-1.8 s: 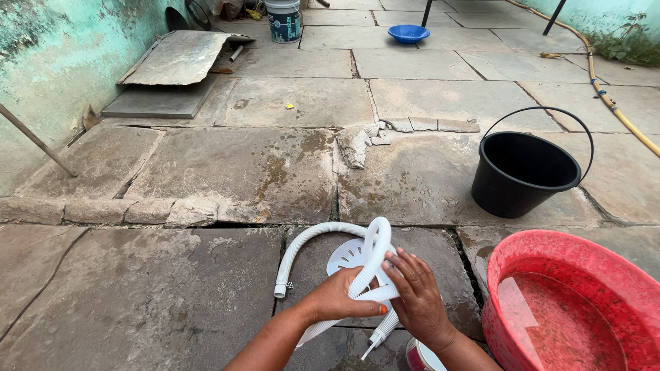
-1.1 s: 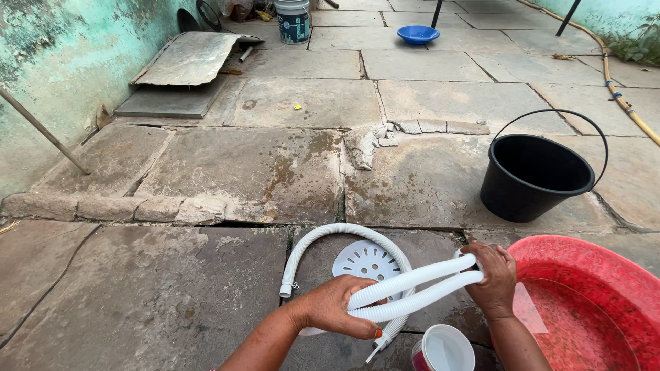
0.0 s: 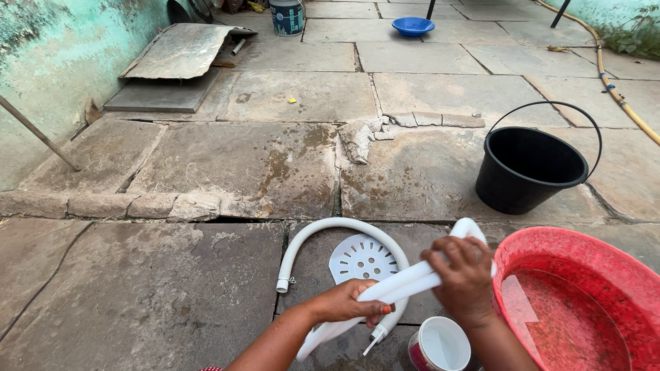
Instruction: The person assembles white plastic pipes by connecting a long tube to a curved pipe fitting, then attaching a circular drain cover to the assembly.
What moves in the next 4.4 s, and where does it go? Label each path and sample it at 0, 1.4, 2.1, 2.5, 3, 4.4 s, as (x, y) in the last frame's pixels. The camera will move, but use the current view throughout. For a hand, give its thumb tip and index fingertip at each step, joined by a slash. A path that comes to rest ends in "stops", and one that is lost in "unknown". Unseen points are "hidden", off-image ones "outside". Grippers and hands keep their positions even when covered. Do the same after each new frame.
long white corrugated hose: (402, 285) (399, 295) (443, 257) (432, 267) (394, 280) (404, 308)
left hand: (387, 309)/(390, 308) (398, 322)/(402, 308) (342, 276)/(341, 261) (389, 304)/(394, 260) (384, 295)/(386, 254) (387, 294)/(379, 248)
right hand: (425, 267)/(425, 258) (400, 277)/(402, 268) (552, 232)/(556, 242) (477, 245)/(479, 237) (407, 269)/(397, 253) (471, 234)/(460, 228)

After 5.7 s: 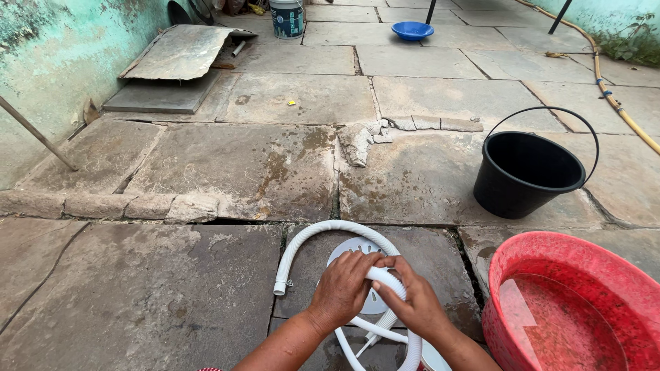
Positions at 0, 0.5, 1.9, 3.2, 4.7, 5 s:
long white corrugated hose: (386, 280) (375, 268) (323, 251) (302, 203) (492, 250) (374, 173)
left hand: (368, 282)/(378, 255) (364, 269)/(362, 257) (380, 289)/(380, 280) (392, 311)/(401, 277) (310, 300)/(310, 282) (345, 255)/(307, 216)
right hand: (376, 285)/(380, 269) (381, 277)/(382, 261) (324, 259)/(325, 240) (318, 200)/(321, 185) (511, 108)/(518, 90) (380, 189)/(379, 170)

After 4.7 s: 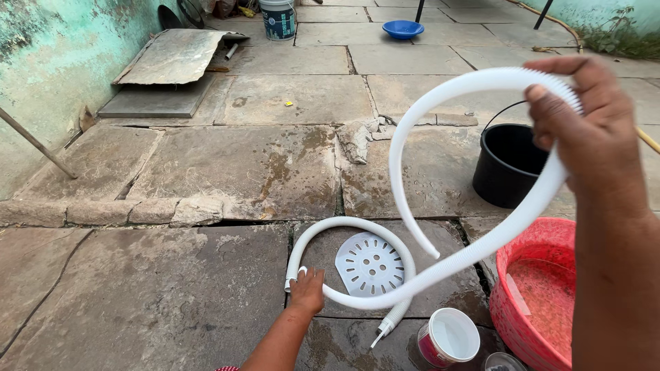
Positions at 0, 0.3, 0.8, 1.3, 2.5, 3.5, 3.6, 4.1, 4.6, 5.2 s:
long white corrugated hose: (505, 232) (391, 163) (353, 225) (476, 227) (433, 260) (373, 227) (356, 219) (327, 228) (382, 244) (402, 217)
left hand: (323, 294)/(322, 276) (362, 245)/(323, 209) (344, 229)/(334, 203) (343, 253)/(344, 247) (388, 280)/(387, 275) (376, 255)/(366, 229) (366, 245)/(355, 225) (343, 238)/(320, 228) (325, 228)/(319, 212) (375, 248)/(358, 217)
right hand: (530, 90)/(536, 75) (404, 174)/(401, 157) (346, 235)/(343, 213) (558, 82)/(559, 63) (453, 136)/(449, 99) (480, 161)/(449, 154) (419, 195)/(410, 189) (346, 301)/(349, 265) (381, 260)/(384, 239) (410, 256)/(407, 234)

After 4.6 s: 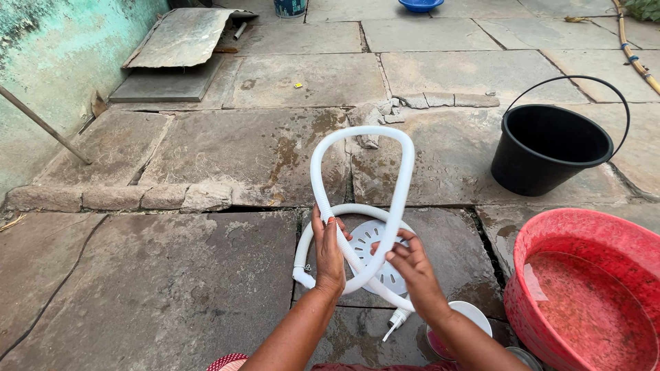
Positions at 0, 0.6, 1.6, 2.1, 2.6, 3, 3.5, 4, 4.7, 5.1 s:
long white corrugated hose: (388, 237) (411, 208) (378, 235) (339, 228) (338, 220) (331, 217) (306, 212) (386, 232) (385, 266) (386, 259)
left hand: (328, 219)/(323, 202) (380, 241)/(363, 208) (386, 246)/(358, 208) (334, 208)/(296, 182) (322, 203)/(288, 185) (337, 214)/(328, 196) (322, 202)/(281, 172) (359, 253)/(357, 199) (355, 240)/(345, 205) (344, 219)/(340, 200)
right hand: (387, 254)/(390, 231) (418, 249)/(416, 226) (387, 279)/(393, 241) (381, 310)/(380, 287) (381, 291)/(381, 273) (379, 306)/(379, 296) (384, 317)/(383, 304) (425, 260)/(433, 222) (418, 260)/(431, 231) (422, 258)/(434, 229)

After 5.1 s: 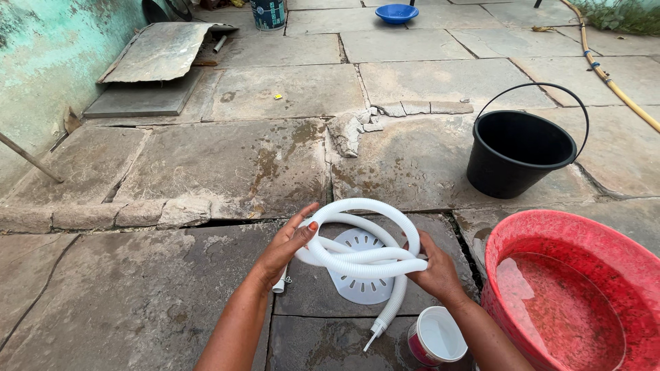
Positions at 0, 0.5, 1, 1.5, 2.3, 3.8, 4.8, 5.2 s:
long white corrugated hose: (361, 268) (365, 230) (354, 229) (345, 228) (349, 234) (362, 243) (367, 253) (373, 242)
left hand: (315, 230)/(314, 210) (324, 239)/(318, 212) (313, 240)/(307, 228) (306, 257)/(310, 244) (334, 242)/(335, 239) (347, 245)/(344, 231) (344, 233)/(347, 217) (361, 257)/(355, 223)
right hand: (396, 264)/(408, 234) (399, 276)/(396, 256) (413, 256)/(401, 247) (451, 225)/(438, 213) (368, 278)/(363, 251) (408, 247)/(411, 238) (397, 253)/(395, 245) (408, 231)/(403, 214)

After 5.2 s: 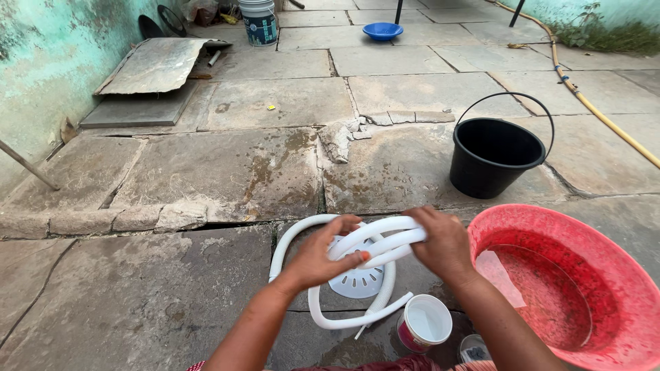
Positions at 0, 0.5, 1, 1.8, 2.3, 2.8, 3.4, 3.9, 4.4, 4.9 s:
long white corrugated hose: (376, 242) (376, 240) (326, 230) (327, 280) (355, 309) (359, 257) (355, 257) (355, 231) (350, 261) (374, 241)
left hand: (365, 256)/(359, 223) (378, 256)/(364, 239) (342, 245)/(330, 234) (289, 238)/(288, 232) (334, 255)/(329, 244) (354, 282)/(346, 245) (336, 269)/(328, 231) (333, 248)/(323, 238) (323, 258)/(323, 256) (341, 264)/(330, 247)
right hand: (411, 233)/(406, 215) (392, 235)/(394, 216) (369, 287)/(362, 297) (379, 301)/(354, 316) (439, 246)/(434, 247) (409, 265)/(411, 239) (401, 283)/(393, 254) (429, 256)/(395, 253) (358, 351)/(368, 270) (377, 325)/(371, 285)

